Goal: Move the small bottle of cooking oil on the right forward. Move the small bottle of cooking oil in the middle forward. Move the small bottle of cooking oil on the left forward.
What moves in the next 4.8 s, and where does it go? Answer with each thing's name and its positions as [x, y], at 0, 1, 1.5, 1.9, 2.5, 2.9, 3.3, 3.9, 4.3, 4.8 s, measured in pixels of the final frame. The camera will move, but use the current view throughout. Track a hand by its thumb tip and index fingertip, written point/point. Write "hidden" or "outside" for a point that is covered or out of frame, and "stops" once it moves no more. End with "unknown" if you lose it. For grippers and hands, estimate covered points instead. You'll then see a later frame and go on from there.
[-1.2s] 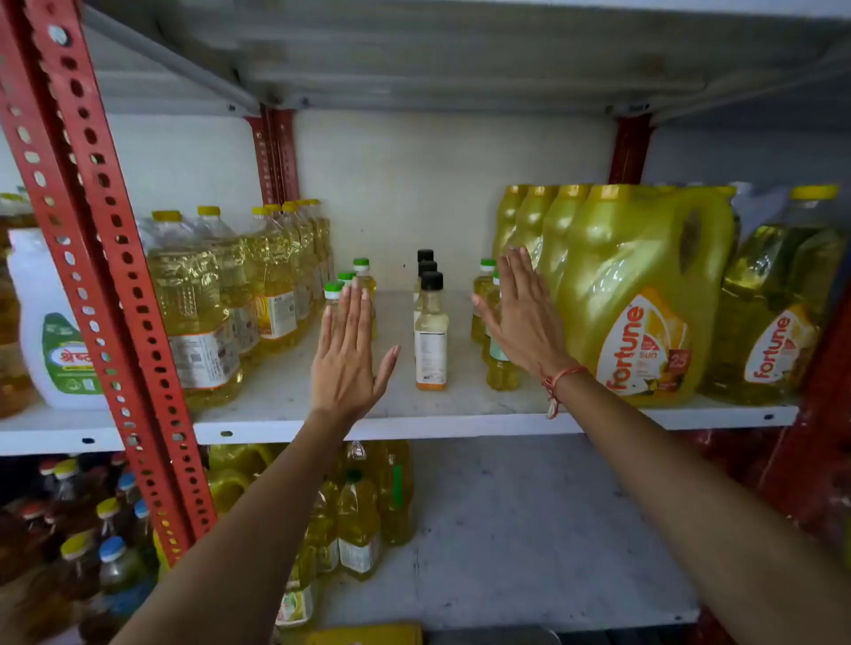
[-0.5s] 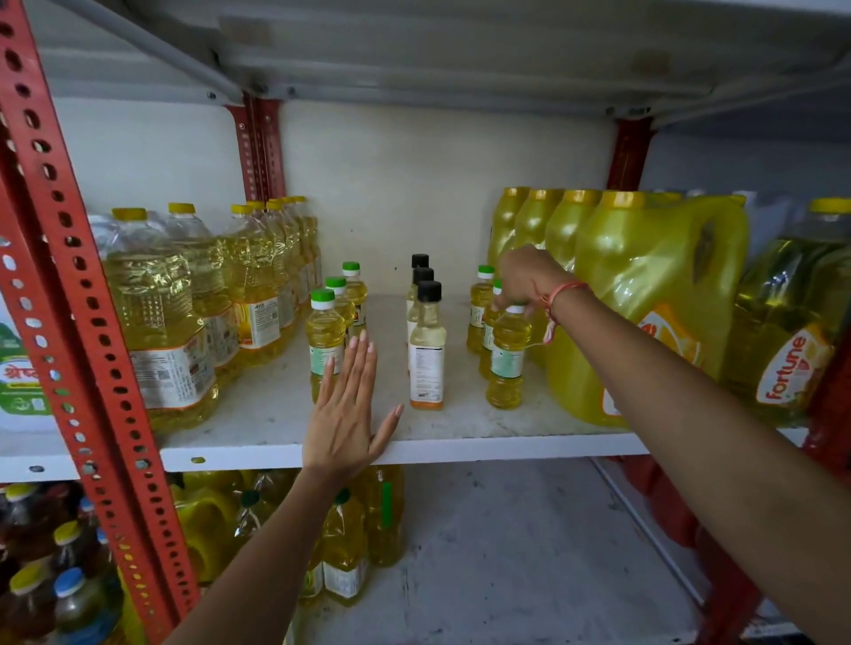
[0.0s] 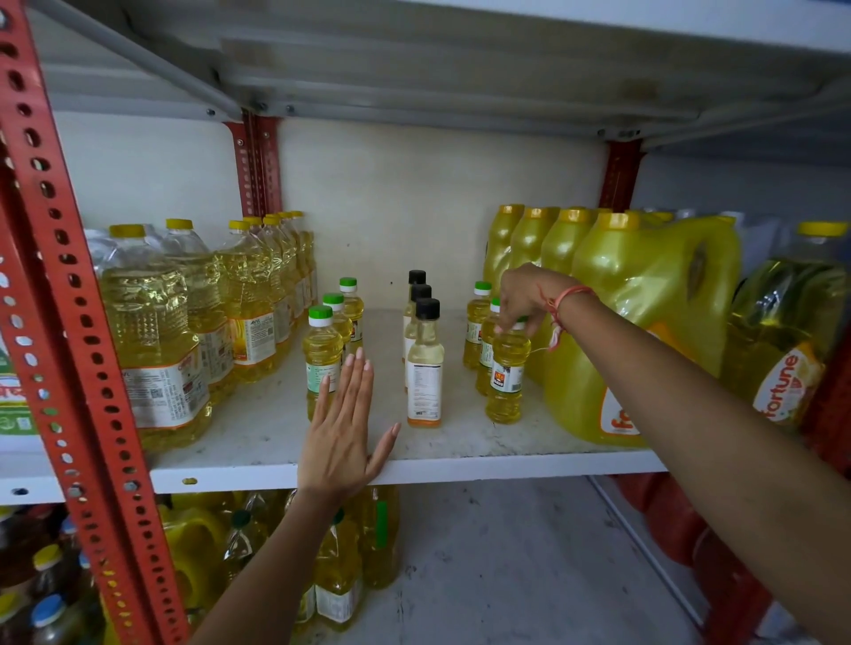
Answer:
small green-capped oil bottle: [507, 372] [528, 396] [509, 390] stops
small black-capped oil bottle: [424, 368] [424, 368] [424, 368] [422, 369] [417, 377] [429, 395] stops
small green-capped oil bottle: [322, 362] [322, 362] [322, 362] [322, 362] [322, 362] [322, 362] [322, 362] [305, 369] [306, 369] [296, 373]
left hand: [397, 413]/[365, 361] [396, 412]/[364, 363] [347, 400]/[315, 349] [339, 405]/[310, 351] [337, 405]/[308, 353] [337, 405]/[308, 354] [331, 408]/[299, 355] [285, 408]/[258, 357] stops
right hand: [495, 337]/[510, 322] [534, 356]/[522, 343] [436, 326]/[457, 313] [406, 325]/[427, 315] [414, 329]/[410, 317] [427, 336]/[418, 325] [423, 340]/[419, 328] [290, 319]/[314, 302] [307, 330]/[311, 313] [311, 330]/[311, 321]

